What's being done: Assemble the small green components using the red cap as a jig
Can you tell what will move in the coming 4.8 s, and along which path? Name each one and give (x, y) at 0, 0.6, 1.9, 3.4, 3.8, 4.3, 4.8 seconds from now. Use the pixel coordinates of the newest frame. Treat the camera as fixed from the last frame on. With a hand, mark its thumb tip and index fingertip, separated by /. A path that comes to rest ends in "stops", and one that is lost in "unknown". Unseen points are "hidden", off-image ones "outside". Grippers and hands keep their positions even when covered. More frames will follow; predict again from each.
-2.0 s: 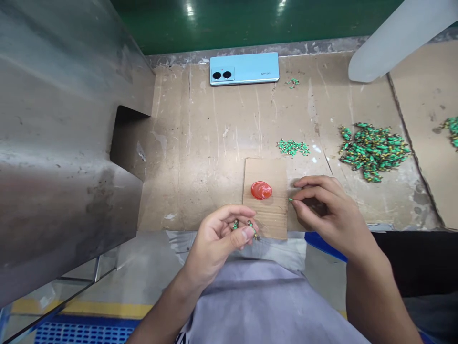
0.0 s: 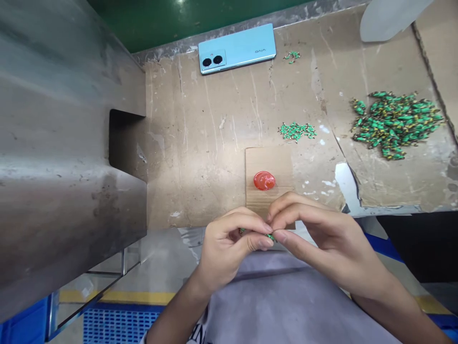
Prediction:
green and gold component: (271, 237) (271, 237) (271, 236) (279, 253) (279, 246) (276, 241) (280, 242)
green and gold component: hidden (251, 228) hidden hidden hidden (243, 236) (241, 234)
left hand: (285, 245)/(274, 238) (277, 239)/(262, 232) (281, 251)/(264, 237) (303, 280)/(281, 246) (278, 249)/(285, 246) (271, 242)/(278, 247) (273, 241)/(280, 240)
right hand: (269, 231)/(274, 242) (277, 234)/(270, 244) (274, 239)/(273, 244) (284, 249)/(279, 275) (286, 249)/(278, 272) (276, 245)/(286, 252) (275, 247)/(291, 253)

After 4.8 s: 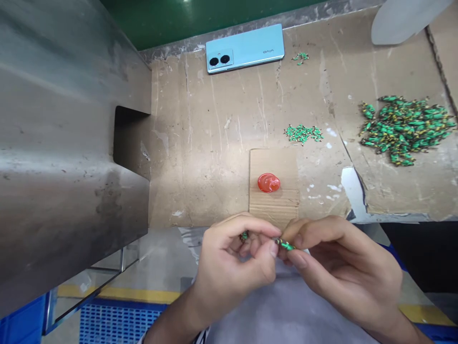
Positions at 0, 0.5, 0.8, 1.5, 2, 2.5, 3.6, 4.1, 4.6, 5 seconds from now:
green and gold component: (286, 246) (282, 248) (276, 241) hidden hidden hidden hidden hidden hidden hidden
green and gold component: (245, 236) (247, 239) (254, 233) (230, 207) (236, 224) (242, 216) (250, 227) (247, 221) (244, 219) (242, 214)
tiny green piece: hidden hidden hidden hidden hidden hidden (269, 223) (288, 202) (281, 184) (280, 185)
left hand: (278, 245)/(285, 244) (278, 248)/(286, 252) (282, 240)/(275, 244) (237, 204)/(232, 189) (240, 226)/(237, 225) (253, 217)/(254, 213) (264, 226)/(272, 233) (258, 224)/(266, 216) (251, 216)/(249, 214) (252, 216)/(247, 208)
right hand: (280, 251)/(297, 258) (278, 251)/(292, 260) (274, 244)/(287, 254) (428, 114)/(447, 121) (323, 140)/(318, 144) (319, 145)/(320, 151) (275, 220)/(270, 229) (287, 202)/(288, 209) (282, 185)/(285, 192) (281, 186)/(284, 193)

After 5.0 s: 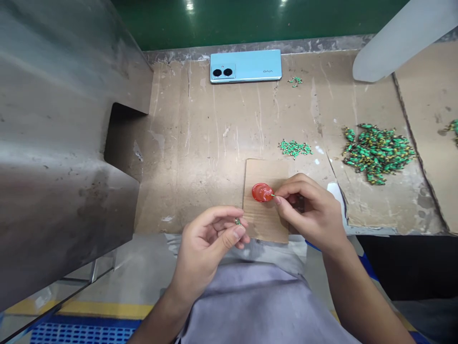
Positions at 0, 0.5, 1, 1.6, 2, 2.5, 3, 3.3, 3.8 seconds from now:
green and gold component: (238, 223) (239, 221) (259, 239) (263, 244) (263, 244) (265, 247) (268, 253) stops
tiny green piece: (273, 195) (276, 196) (263, 235) hidden hidden hidden hidden hidden hidden
left hand: (248, 225)/(243, 217) (247, 225)/(245, 215) (274, 249)/(263, 234) (279, 257)/(268, 241) (282, 260)/(269, 242) (283, 261)/(270, 245) (283, 260)/(269, 250) (286, 267)/(271, 251) (282, 264)/(275, 250)
right hand: (274, 196)/(277, 203) (277, 197)/(279, 203) (264, 233)/(265, 243) (265, 237)/(268, 248) (266, 238)/(268, 249) (266, 239)/(268, 251) (269, 243)/(268, 254) stops

